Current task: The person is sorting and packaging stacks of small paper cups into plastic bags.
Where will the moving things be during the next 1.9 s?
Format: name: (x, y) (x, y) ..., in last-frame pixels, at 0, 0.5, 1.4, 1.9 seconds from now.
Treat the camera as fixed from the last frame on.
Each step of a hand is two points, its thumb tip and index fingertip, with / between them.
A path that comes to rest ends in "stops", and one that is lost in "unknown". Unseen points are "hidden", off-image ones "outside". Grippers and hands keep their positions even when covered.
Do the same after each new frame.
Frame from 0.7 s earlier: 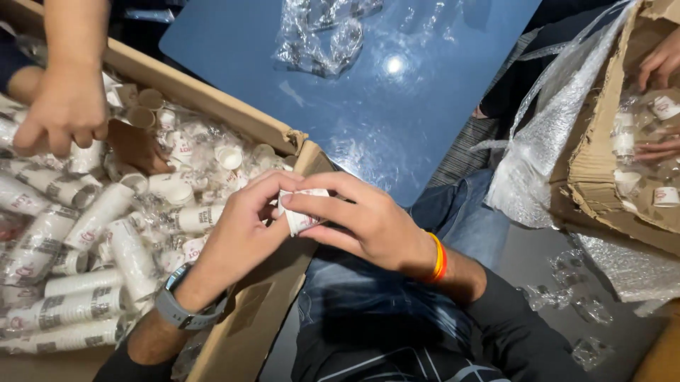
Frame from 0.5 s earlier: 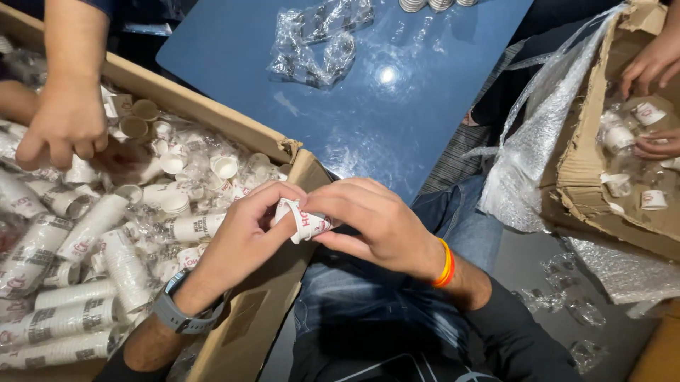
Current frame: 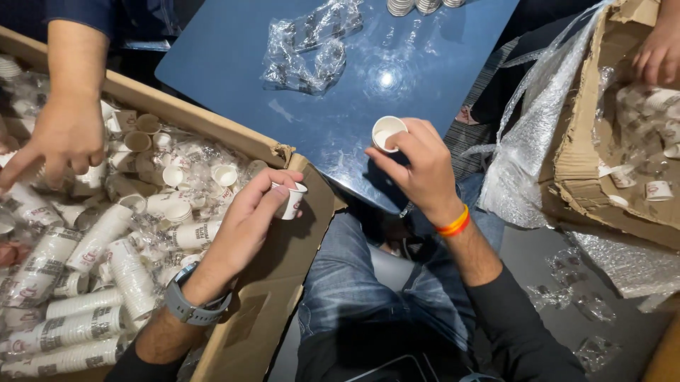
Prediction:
small white paper cup: (290, 201) (337, 211) (383, 128) (383, 128)
left hand: (284, 189)/(293, 192) (333, 231)/(324, 187) (206, 187)/(207, 181) (205, 177)/(206, 181)
right hand: (369, 155)/(391, 147) (351, 233)/(348, 213) (381, 163)/(391, 146) (389, 193)/(391, 178)

